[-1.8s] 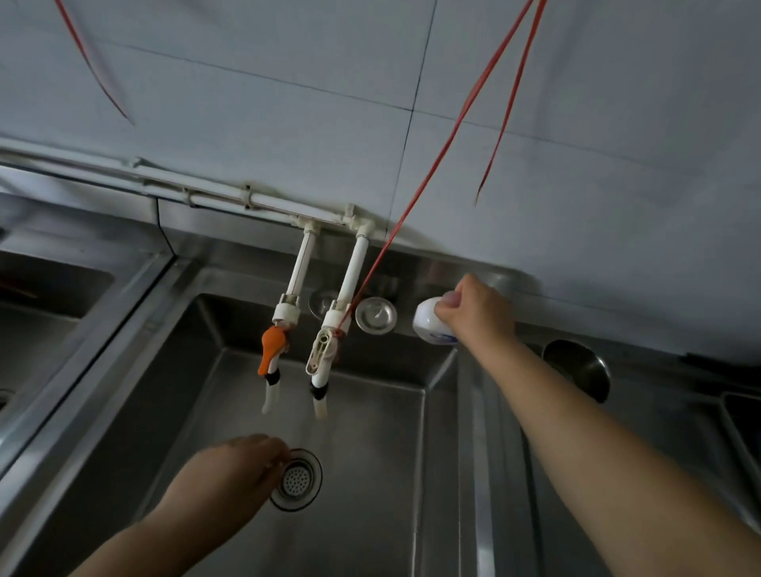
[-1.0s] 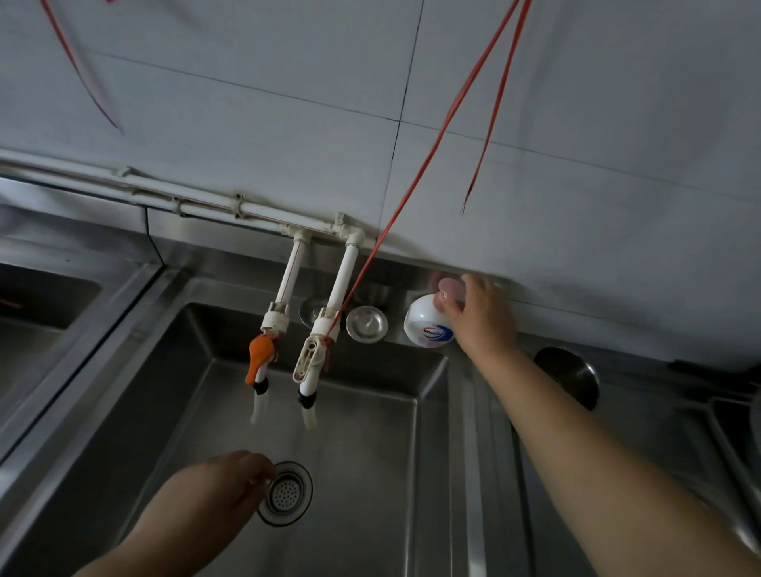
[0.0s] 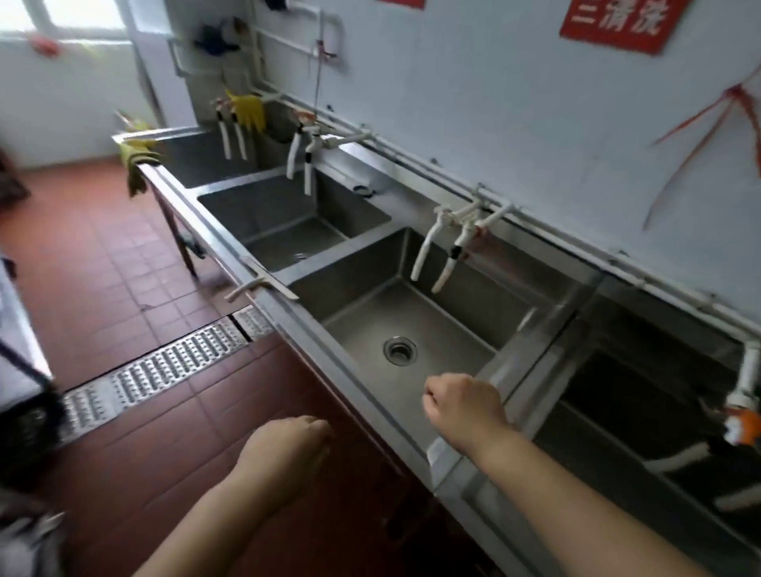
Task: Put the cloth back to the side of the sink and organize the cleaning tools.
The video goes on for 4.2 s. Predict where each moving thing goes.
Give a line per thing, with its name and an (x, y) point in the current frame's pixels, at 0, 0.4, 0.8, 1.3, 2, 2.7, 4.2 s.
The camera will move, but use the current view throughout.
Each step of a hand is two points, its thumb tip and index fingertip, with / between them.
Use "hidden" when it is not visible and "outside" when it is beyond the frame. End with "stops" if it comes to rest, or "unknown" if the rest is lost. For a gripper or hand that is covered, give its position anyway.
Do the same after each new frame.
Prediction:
white squeegee: (264, 280) (264, 280) (264, 280) (264, 280) (347, 279) (556, 387) (637, 356)
left hand: (332, 440)/(332, 433) (235, 377)/(237, 376) (215, 300)/(217, 299) (224, 284)/(220, 285) (283, 257)/(289, 255) (475, 315)/(489, 314) (521, 334)/(525, 326)
right hand: (426, 389)/(429, 392) (322, 334)/(329, 340) (271, 278)/(274, 284) (267, 268)/(268, 276) (297, 257)/(302, 256) (560, 349)/(563, 356) (628, 349)/(637, 345)

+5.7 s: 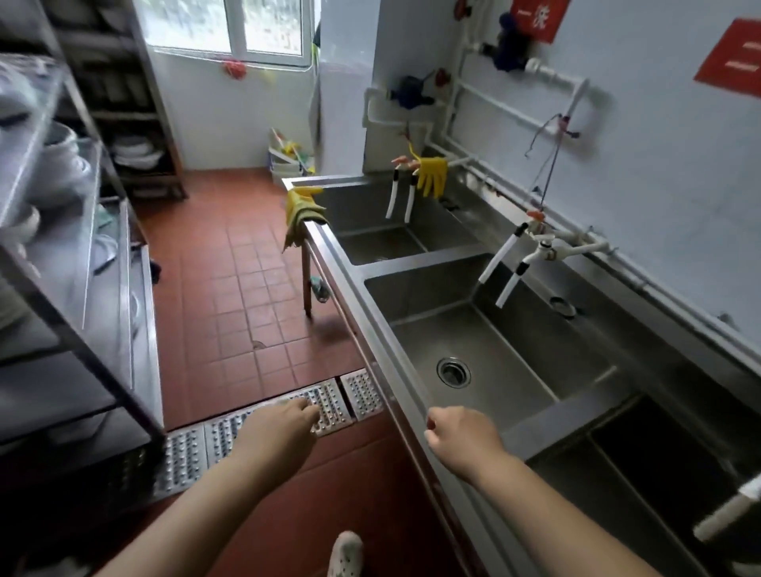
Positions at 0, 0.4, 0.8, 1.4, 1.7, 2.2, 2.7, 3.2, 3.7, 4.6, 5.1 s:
yellow-green cloth: (302, 219) (302, 219) (302, 219) (302, 219) (300, 217) (296, 218) (337, 184) (366, 167) (361, 180) (361, 212) (377, 241)
left hand: (315, 424)/(316, 415) (280, 297)/(282, 291) (273, 235)/(273, 234) (258, 190)/(263, 191) (247, 197)/(252, 199) (257, 192)/(261, 193) (321, 158)/(322, 156) (345, 126)/(348, 128) (346, 145)/(350, 139) (360, 160)/(358, 156) (366, 186)/(379, 181)
right hand: (426, 422)/(430, 424) (362, 300)/(364, 304) (339, 239)/(341, 245) (306, 196)/(306, 200) (305, 188)/(304, 191) (304, 184)/(305, 186) (334, 133)/(333, 134) (376, 132)/(377, 136) (368, 154)/(375, 142) (385, 172)/(376, 180) (378, 223)/(407, 230)

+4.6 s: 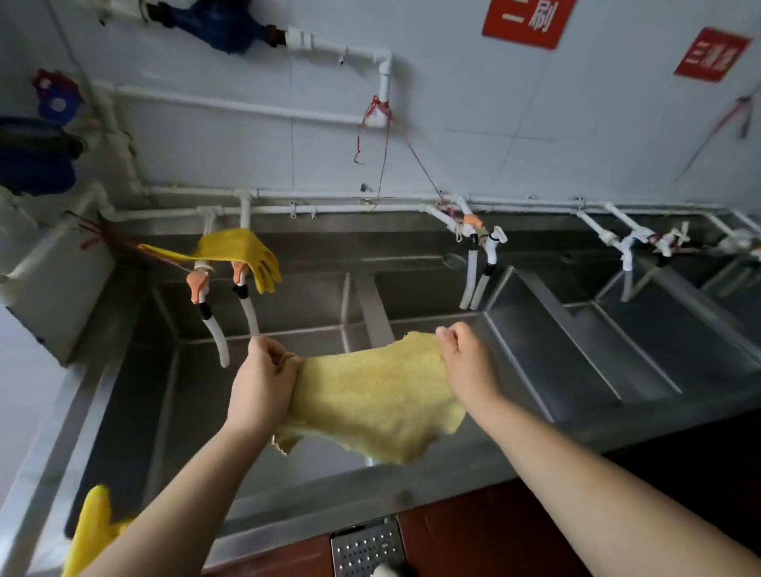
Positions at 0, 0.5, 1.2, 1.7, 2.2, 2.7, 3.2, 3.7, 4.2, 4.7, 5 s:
yellow-green cloth: (375, 399) (432, 394) (659, 416) outside outside outside outside outside outside outside outside
left hand: (293, 352)/(281, 351) (388, 369)/(383, 342) (646, 366)/(659, 356) outside outside outside outside outside outside outside outside
right hand: (439, 327)/(441, 349) (498, 383)/(524, 349) outside outside outside outside outside outside outside outside outside

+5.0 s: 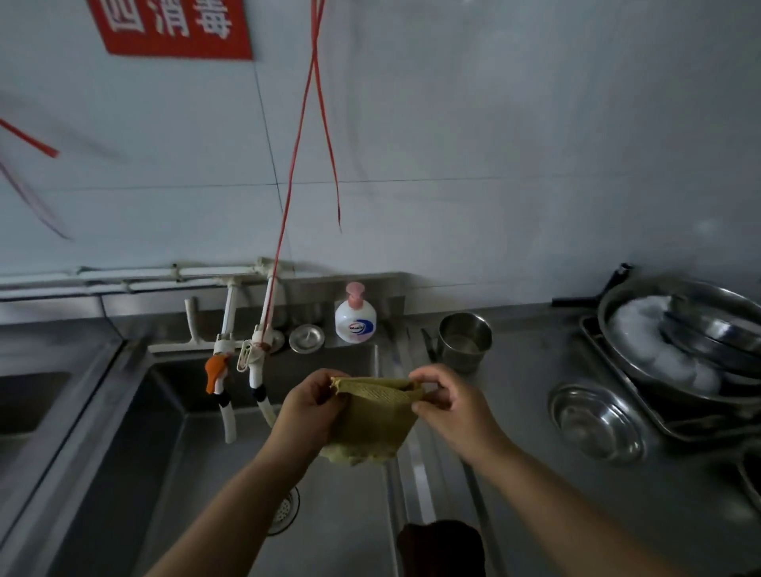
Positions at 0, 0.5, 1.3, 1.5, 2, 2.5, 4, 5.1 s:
yellow-green cloth: (371, 418) (375, 404) (375, 413) (392, 432) (396, 375) (398, 379) hidden hidden
left hand: (342, 393)/(357, 385) (352, 380)/(364, 372) (342, 384)/(340, 375) (368, 428)/(361, 401) (374, 378)/(382, 359) (370, 392)/(372, 372) unknown
right hand: (409, 405)/(406, 380) (409, 402)/(412, 368) (399, 405)/(412, 372) (413, 405)/(413, 397) (413, 380)/(409, 353) (418, 385)/(417, 360) outside unknown

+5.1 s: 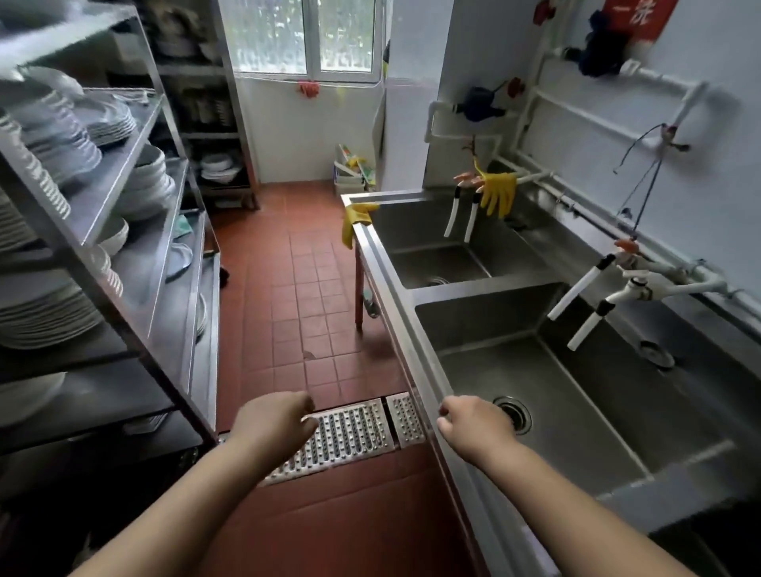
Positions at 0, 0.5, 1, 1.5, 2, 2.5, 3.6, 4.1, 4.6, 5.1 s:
yellow rubber glove: (357, 219) (357, 219) (357, 219) (361, 221) (358, 235) (382, 221) (419, 194) (415, 187) (451, 147) (479, 149)
yellow rubber glove: (497, 190) (497, 190) (497, 190) (497, 190) (497, 190) (497, 190) (497, 190) (490, 181) (477, 147) (438, 154)
left hand: (318, 409)/(315, 398) (328, 286)/(329, 283) (350, 217)/(349, 216) (362, 195)/(359, 196) (360, 200)/(357, 200) (392, 190)/(395, 186) (423, 164)/(420, 160) (421, 155)/(420, 150) (460, 107)/(457, 106) (489, 111)/(485, 106)
right hand: (440, 410)/(440, 408) (410, 299)/(410, 303) (408, 238)/(406, 243) (408, 224)/(408, 227) (398, 218)/(399, 223) (409, 216)/(409, 221) (494, 166)/(498, 171) (497, 177)/(503, 172) (482, 140)/(485, 125) (471, 128)/(469, 118)

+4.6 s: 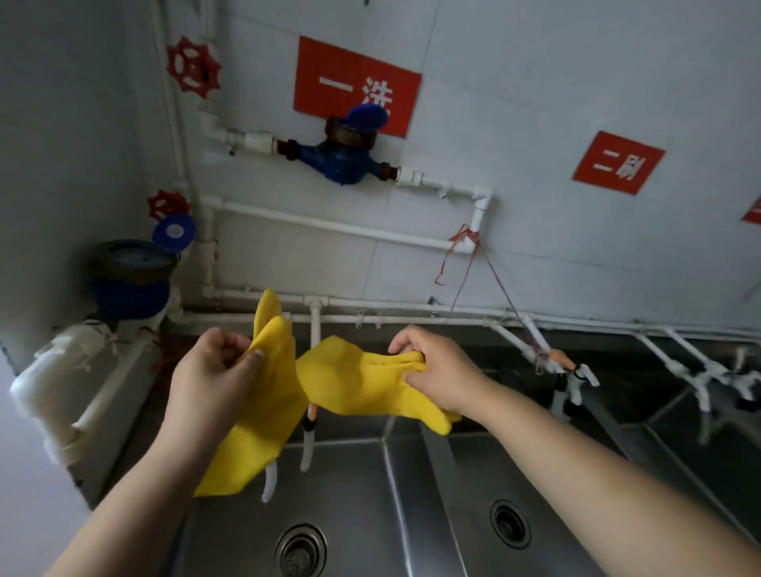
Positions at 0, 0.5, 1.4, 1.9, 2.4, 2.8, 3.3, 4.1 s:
yellow rubber glove: (262, 410) (435, 404) outside outside outside outside outside outside
yellow rubber glove: (369, 383) (513, 519) outside outside outside outside outside outside
left hand: (258, 345)/(252, 347) (438, 343)/(432, 344) outside outside outside outside outside outside
right hand: (407, 377)/(390, 352) (557, 430)/(518, 411) outside outside outside outside outside outside

